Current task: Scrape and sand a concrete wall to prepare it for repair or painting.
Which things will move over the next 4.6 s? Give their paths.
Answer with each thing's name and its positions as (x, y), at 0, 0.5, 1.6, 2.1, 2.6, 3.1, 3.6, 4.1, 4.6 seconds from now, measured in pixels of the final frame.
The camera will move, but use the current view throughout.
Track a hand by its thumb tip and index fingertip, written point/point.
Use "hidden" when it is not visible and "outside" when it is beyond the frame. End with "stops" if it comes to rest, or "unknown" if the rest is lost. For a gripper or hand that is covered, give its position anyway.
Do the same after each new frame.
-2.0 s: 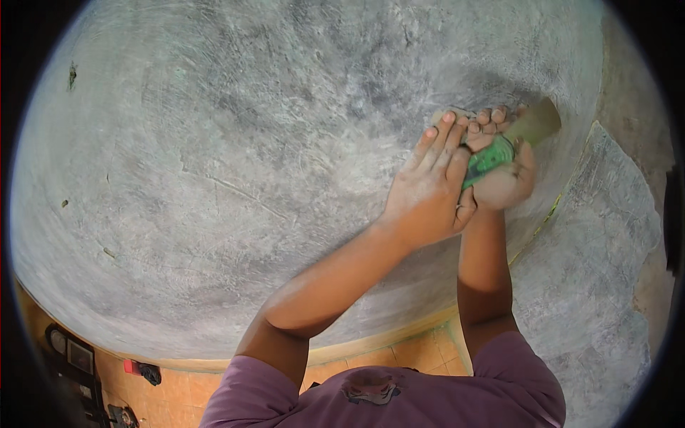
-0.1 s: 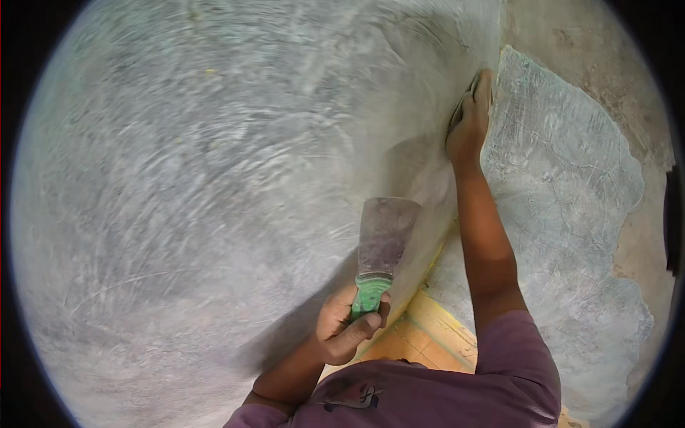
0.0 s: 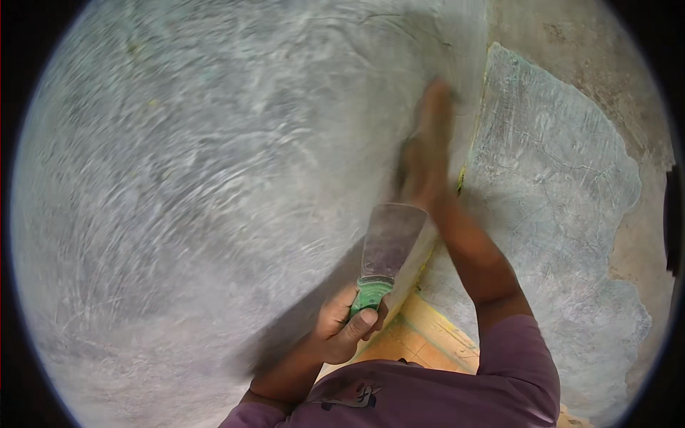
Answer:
green-handled metal scraper: (380, 265) (396, 250) (387, 268) (378, 275) (378, 284) (389, 293) (382, 296) (387, 296) (394, 298)
folded sandpaper sheet: (415, 134) (443, 159) (461, 157) (428, 172) (411, 231) (415, 255) (408, 254) (408, 261) (407, 283)
left hand: (373, 318)/(388, 299) (393, 288)/(402, 282) (394, 296)/(400, 290) (387, 301)/(390, 296) (385, 307)/(389, 304) (389, 313)/(391, 313) (383, 314)/(384, 315) (388, 314)/(389, 316) (393, 313)/(394, 314)
right hand: (432, 128)/(448, 87) (425, 184)/(435, 143) (424, 187)/(442, 155) (399, 199)/(420, 168) (400, 246)/(418, 217) (420, 244)/(430, 237) (414, 248)/(427, 242) (408, 260)/(420, 251) (411, 271)/(411, 270)

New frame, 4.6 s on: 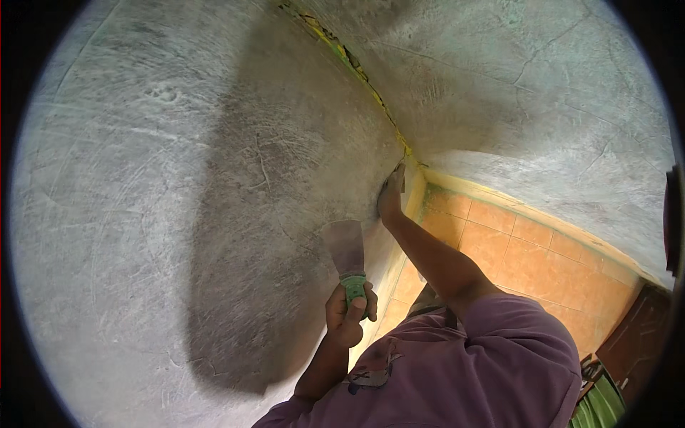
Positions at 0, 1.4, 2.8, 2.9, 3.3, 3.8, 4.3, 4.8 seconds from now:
green-handled metal scraper: (350, 270) (366, 273) (378, 273) (378, 272) (373, 276) (371, 279) (370, 268) (376, 287)
folded sandpaper sheet: (389, 186) (392, 190) (381, 188) (383, 187) (376, 191) (366, 196) (382, 195) (455, 143)
left hand: (355, 300)/(364, 286) (370, 296)/(378, 288) (382, 296)/(382, 285) (382, 296)/(383, 284) (377, 302)/(380, 287) (374, 304)/(375, 291) (373, 301)/(378, 283) (374, 329)/(390, 302)
right hand: (382, 172)/(386, 164) (392, 175)/(379, 177) (379, 174)/(376, 177) (378, 177)/(377, 178) (360, 185)/(372, 179) (366, 181)/(370, 177) (383, 186)/(382, 188) (464, 167)/(459, 154)

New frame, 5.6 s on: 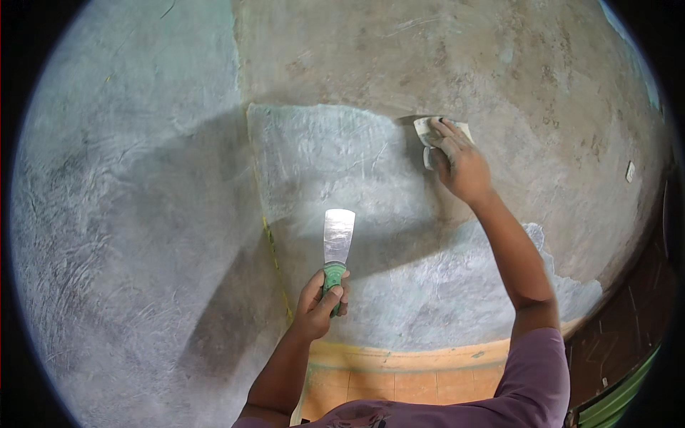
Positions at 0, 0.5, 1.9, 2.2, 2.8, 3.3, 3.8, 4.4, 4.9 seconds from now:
green-handled metal scraper: (336, 257) (377, 133) (370, 59) (362, 58) (369, 54) (365, 55) (362, 57) (364, 55) (368, 56)
folded sandpaper sheet: (440, 139) (449, 72) (434, 70) (425, 110) (445, 53) (424, 61) (413, 87) (423, 70) (444, 50)
left hand: (338, 287)/(346, 273) (389, 149)/(378, 154) (369, 72)/(355, 44) (362, 70)/(347, 43) (369, 67)/(351, 39) (365, 67)/(346, 40) (362, 69)/(343, 42) (364, 67)/(344, 40) (375, 70)/(357, 35)
right hand: (438, 153)/(438, 145) (446, 88)/(435, 55) (423, 83)/(429, 47) (418, 118)/(424, 84) (431, 65)/(445, 34) (413, 78)/(426, 47) (398, 104)/(418, 71) (408, 84)/(422, 49) (424, 63)/(439, 33)

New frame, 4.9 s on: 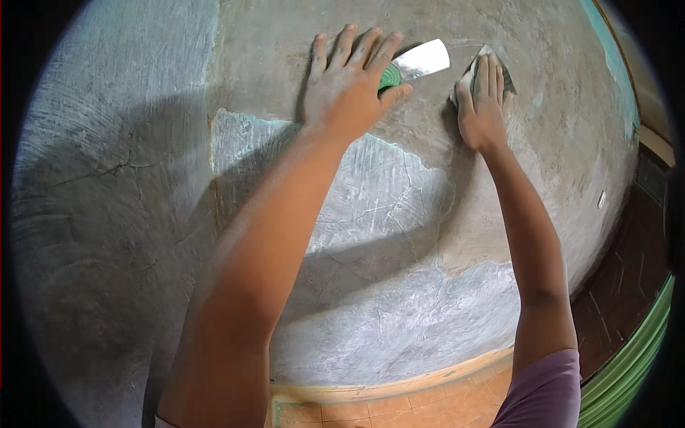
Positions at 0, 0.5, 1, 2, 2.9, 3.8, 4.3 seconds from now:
green-handled metal scraper: (405, 68) (401, 61) (398, 59) (385, 57) (390, 54) (374, 45) (383, 50)
folded sandpaper sheet: (483, 80) (472, 88) (459, 127) (463, 77) (457, 74) (444, 115) (461, 98)
left hand: (408, 89)/(398, 36) (396, 80)/(401, 41) (393, 81)/(400, 43) (379, 77)/(384, 38) (383, 75)/(382, 36) (369, 68)/(364, 27) (376, 72)/(374, 32)
right hand: (456, 90)/(479, 59) (448, 101)/(475, 66) (437, 146)/(462, 105) (432, 95)/(458, 57) (428, 85)/(460, 54) (416, 131)/(453, 95) (433, 111)/(469, 74)

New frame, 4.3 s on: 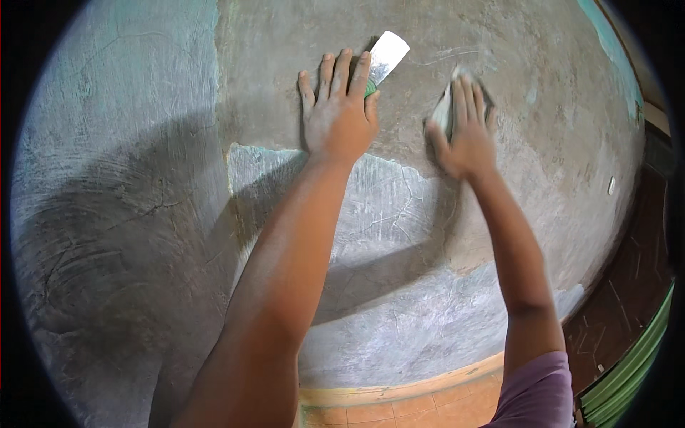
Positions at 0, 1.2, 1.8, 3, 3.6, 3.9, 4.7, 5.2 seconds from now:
folded sandpaper sheet: (455, 107) (436, 120) (434, 118) (442, 95) (416, 137) (437, 91) (419, 97) (397, 138)
left hand: (372, 93)/(365, 56) (373, 91)/(366, 55) (376, 93)/(365, 52) (378, 92)/(370, 54) (372, 96)/(364, 59) (373, 95)/(363, 59) (372, 98)/(376, 63) (371, 98)/(376, 64)
right hand: (430, 122)/(461, 82) (413, 157)/(433, 108) (414, 153)/(432, 101) (413, 129)/(436, 81) (397, 158)/(421, 105) (405, 118)/(433, 73) (399, 125)/(420, 80) (390, 164)/(395, 112)

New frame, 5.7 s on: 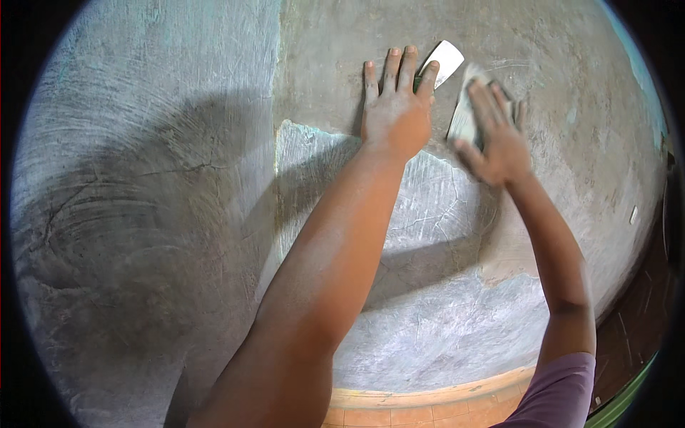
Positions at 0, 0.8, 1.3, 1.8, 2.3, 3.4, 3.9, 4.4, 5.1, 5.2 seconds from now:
folded sandpaper sheet: (477, 107) (461, 134) (461, 134) (467, 123) (481, 93) (483, 99) (481, 86) (454, 131) (463, 116) (461, 126)
right hand: (451, 145)/(468, 92) (431, 185)/(459, 117) (475, 144)/(467, 127) (462, 108)/(470, 74) (461, 97)/(477, 58) (474, 104)/(484, 59) (453, 107)/(474, 62) (449, 145)/(459, 92) (458, 134)/(479, 88) (462, 140)/(475, 88)

